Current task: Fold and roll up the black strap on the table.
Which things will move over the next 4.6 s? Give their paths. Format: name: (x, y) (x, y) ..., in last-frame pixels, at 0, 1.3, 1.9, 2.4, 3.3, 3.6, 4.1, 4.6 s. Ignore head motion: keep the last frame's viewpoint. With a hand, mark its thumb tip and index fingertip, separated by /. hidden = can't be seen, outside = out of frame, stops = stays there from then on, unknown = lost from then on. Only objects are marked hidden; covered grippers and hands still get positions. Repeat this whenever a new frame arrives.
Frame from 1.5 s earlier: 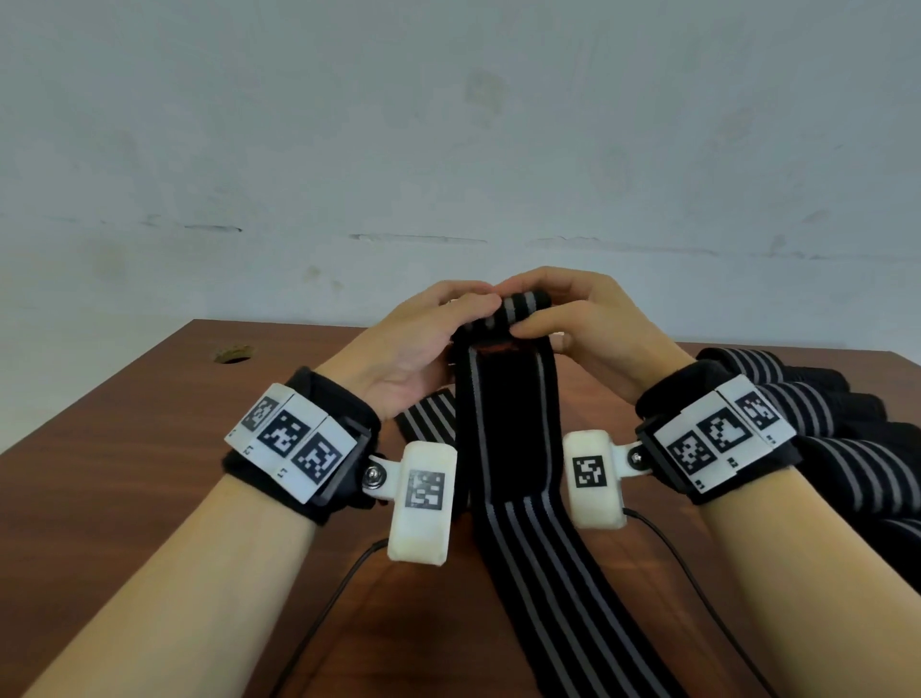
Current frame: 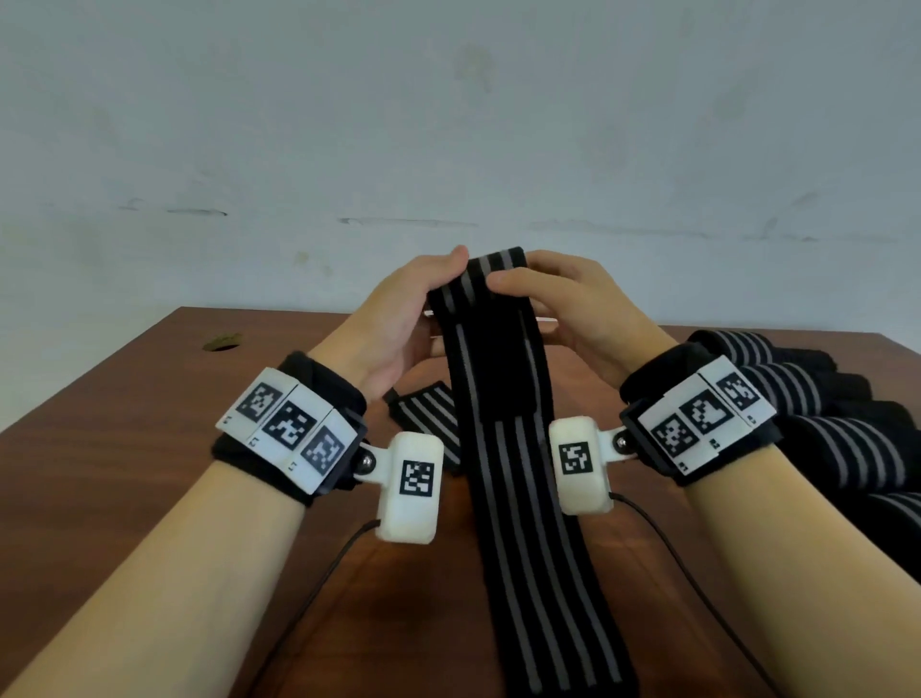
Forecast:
black strap with wide gray stripes: (504, 396) (491, 384) (503, 353) (494, 340) (489, 319) (477, 316) (474, 304) (488, 278)
left hand: (459, 253)/(486, 276) (480, 260)/(506, 286) (487, 246)/(510, 278) (493, 261)/(493, 270) (470, 242)/(504, 280) (456, 227)/(501, 281) (475, 277)/(477, 256) (499, 264)/(502, 269)
right hand: (492, 281)/(486, 279) (504, 310)/(484, 255) (493, 308)/(505, 232) (509, 313)/(503, 237) (489, 299)/(501, 240) (493, 341)/(491, 271) (497, 256)/(478, 288) (524, 282)/(512, 247)

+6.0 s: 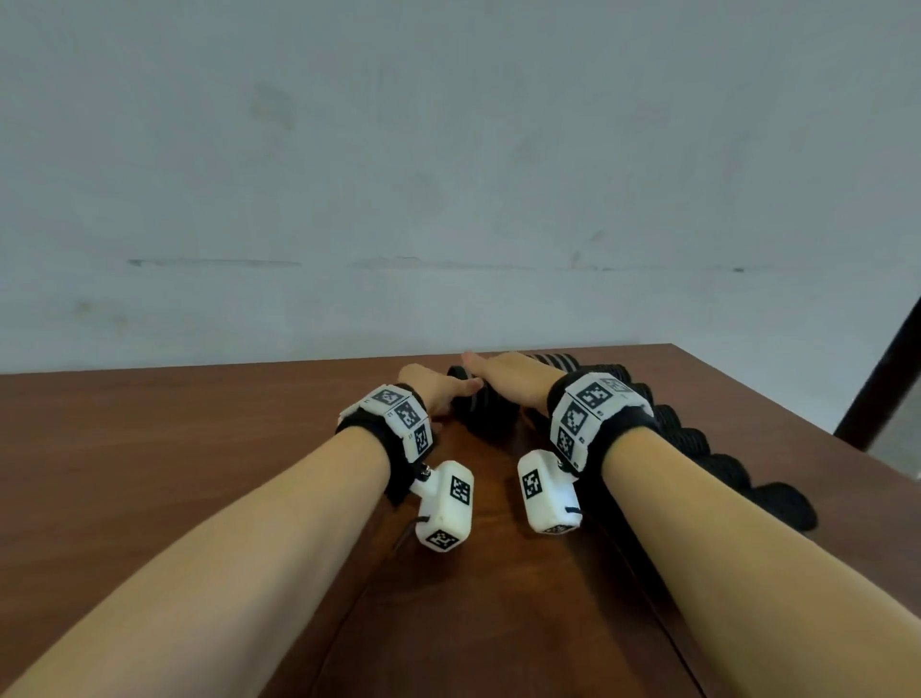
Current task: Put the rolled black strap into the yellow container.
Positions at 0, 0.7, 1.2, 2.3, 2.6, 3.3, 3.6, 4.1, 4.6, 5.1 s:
black strap with wide gray stripes: (481, 404) (483, 396) (490, 395) (490, 395) (490, 395) (490, 395) (492, 393) (486, 413) (458, 394) (430, 340)
black strap with wide gray stripes: (550, 363) (550, 363) (550, 363) (550, 363) (550, 363) (550, 363) (550, 363) (538, 373) (528, 377) (525, 292)
left hand: (483, 383)/(457, 394) (418, 338)/(408, 362) (487, 299)/(480, 359) (521, 247)/(488, 281) (552, 196)/(505, 230) (513, 330)/(489, 333) (498, 381)/(465, 359) (504, 389)/(465, 391) (473, 358)/(432, 369) (434, 306)/(412, 323)
right hand: (464, 350)/(468, 389) (478, 386)/(496, 410) (542, 338)/(564, 356) (582, 287)/(594, 304) (586, 249)/(594, 274) (589, 342)/(585, 338) (574, 346)/(566, 341) (562, 379)/(536, 362) (554, 387)/(524, 366) (524, 307)/(528, 294)

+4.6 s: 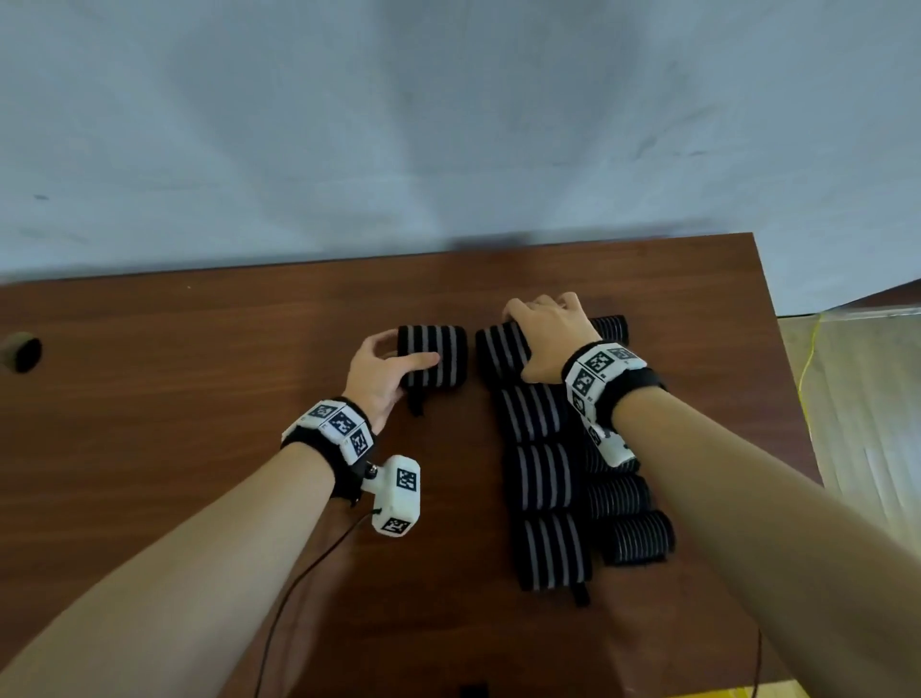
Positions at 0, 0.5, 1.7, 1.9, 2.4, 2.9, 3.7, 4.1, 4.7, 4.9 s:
black strap with wide gray stripes: (432, 357) (399, 319) (763, 559) (795, 613) outside outside (654, 636) (641, 626) stops
black strap with wide gray stripes: (505, 353) (497, 327) (859, 662) outside outside outside outside outside (667, 689) (659, 681)
left hand: (438, 357)/(406, 332) (391, 324)/(376, 307) (790, 578)/(755, 531) (825, 631)/(787, 578) outside/(829, 674) outside/(747, 680) (664, 649)/(655, 600) (647, 635)/(641, 597) stops
right hand: (528, 369)/(511, 321) (488, 354)/(514, 297) (842, 662)/(868, 646) outside outside outside outside outside (662, 686)/outside (653, 687)/outside

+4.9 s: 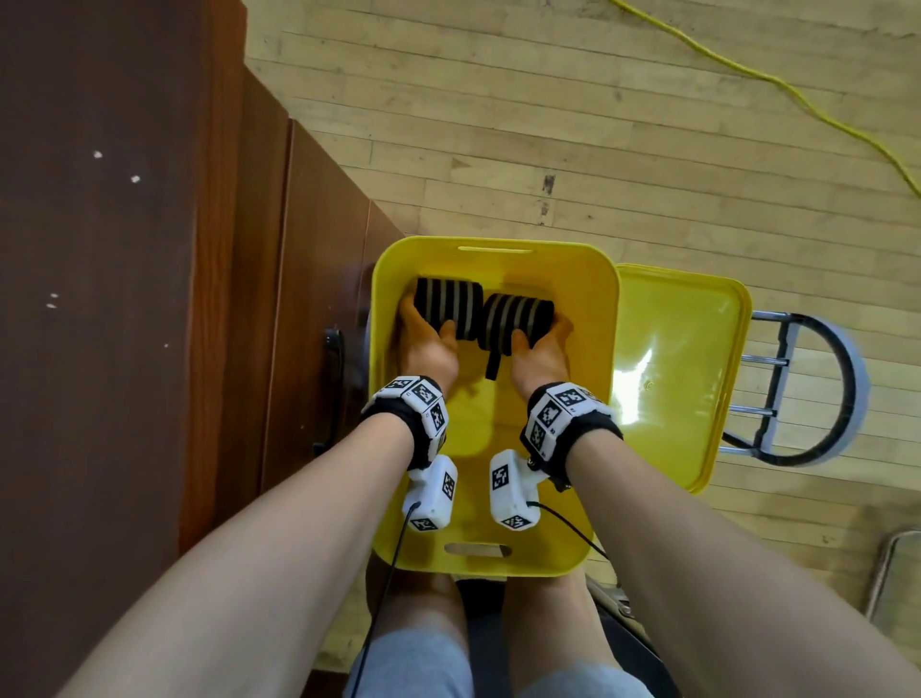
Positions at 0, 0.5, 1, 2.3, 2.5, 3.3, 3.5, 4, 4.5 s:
black strap with wide gray stripes: (517, 322) (522, 317) (523, 300) (524, 309) stops
left hand: (447, 318)/(408, 292) (457, 333)/(421, 294) (485, 328)/(428, 289) unknown
right hand: (523, 334)/(561, 316) (495, 327)/(543, 318) (495, 294)/(558, 295) unknown

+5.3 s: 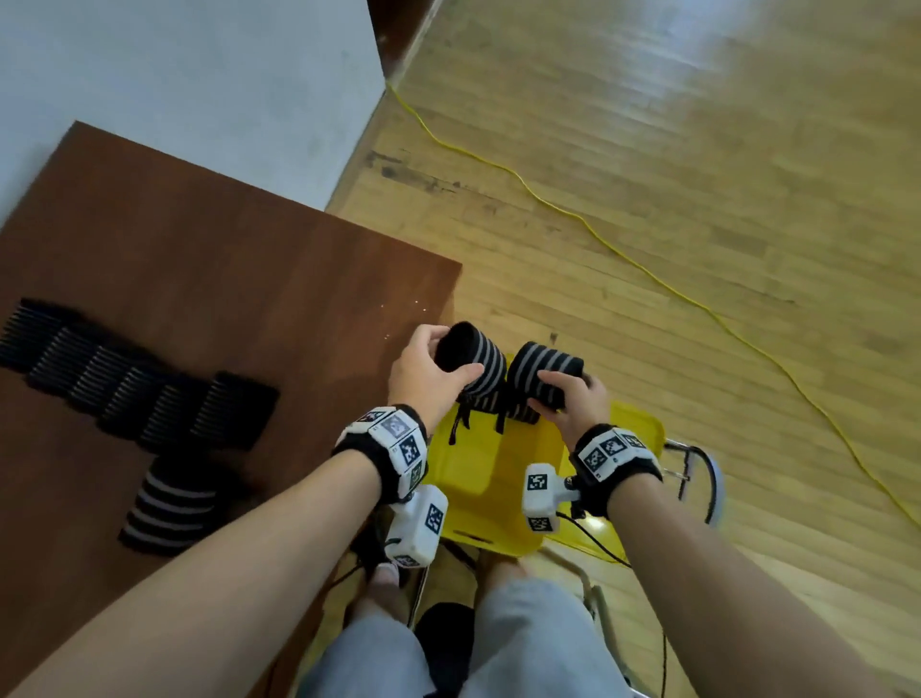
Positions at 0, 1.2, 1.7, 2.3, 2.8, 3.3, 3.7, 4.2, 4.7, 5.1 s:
black strap with wide gray stripes: (472, 360) (477, 423) stops
black strap with wide gray stripes: (547, 374) (516, 435) stops
black strap with wide gray stripes: (176, 507) (176, 507) (176, 507) (176, 507) (176, 507) (176, 507) (176, 507) (176, 507) (111, 531) (64, 456)
left hand: (479, 362)/(450, 332) (474, 422)/(458, 403) (469, 424)/(456, 413) (470, 422)/(457, 419) (477, 405)/(457, 420) (500, 328)/(512, 343) (188, 329)/(212, 332) (100, 517)/(96, 500) (133, 546)/(93, 515) (58, 478)/(44, 452)
right hand: (538, 377)/(558, 370) (505, 435)/(518, 437) (526, 436)/(537, 436) (513, 441)/(520, 441) (513, 427)/(517, 442) (513, 318)/(502, 310) (197, 304)/(173, 318) (194, 529)/(136, 486) (142, 561)/(104, 502) (103, 484)/(60, 394)

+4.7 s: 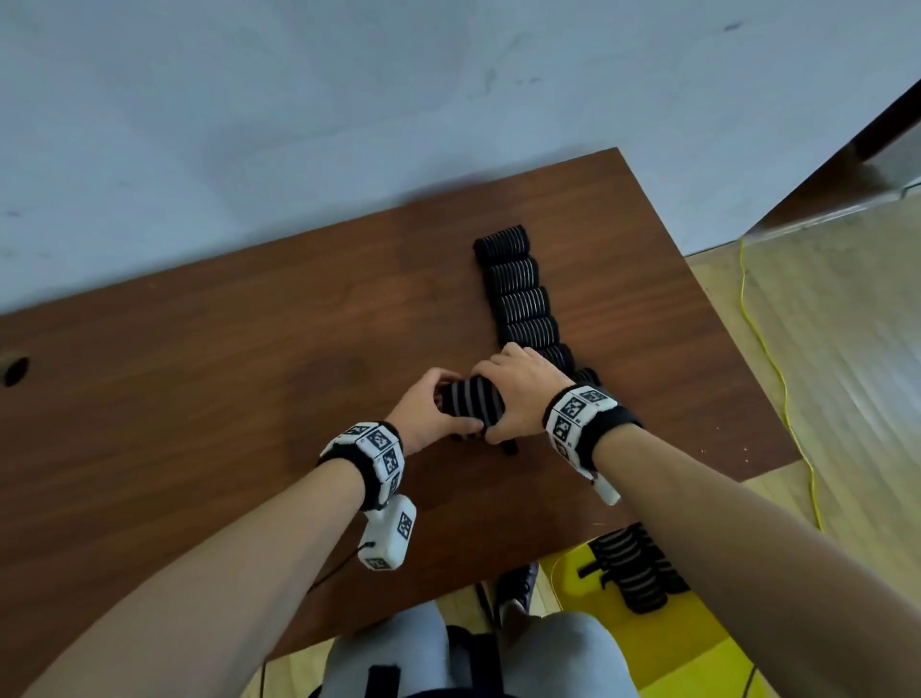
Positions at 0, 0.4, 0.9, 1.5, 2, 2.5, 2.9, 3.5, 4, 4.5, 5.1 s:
black strap with wide gray stripes: (472, 402) (524, 353) (720, 435) (678, 579) (588, 569) (577, 558) (582, 552) (590, 563) (590, 563) (590, 563) hidden
black roll with thin stripes: (586, 380) (586, 380) (586, 380) (586, 380) (586, 380) (586, 380) (586, 380) (586, 380) (586, 380) (569, 396) (564, 409)
left hand: (480, 424)/(461, 379) (521, 364)/(513, 337) (730, 434)/(707, 393) (696, 575)/(684, 542) (600, 570)/(592, 553) (583, 562)/(584, 549) (610, 571)/(590, 545) (680, 553)/(660, 536) (772, 441)/(779, 451) (509, 361)/(517, 353) (539, 369)/(525, 355)
right hand: (479, 438)/(475, 379) (525, 385)/(545, 315) (749, 446)/(754, 432) (701, 595)/(706, 592) (608, 578)/(616, 585) (592, 564)/(599, 576) (591, 573)/(596, 561) (665, 567)/(665, 557) (774, 437)/(773, 419) (575, 390)/(593, 352) (571, 425)/(574, 395)

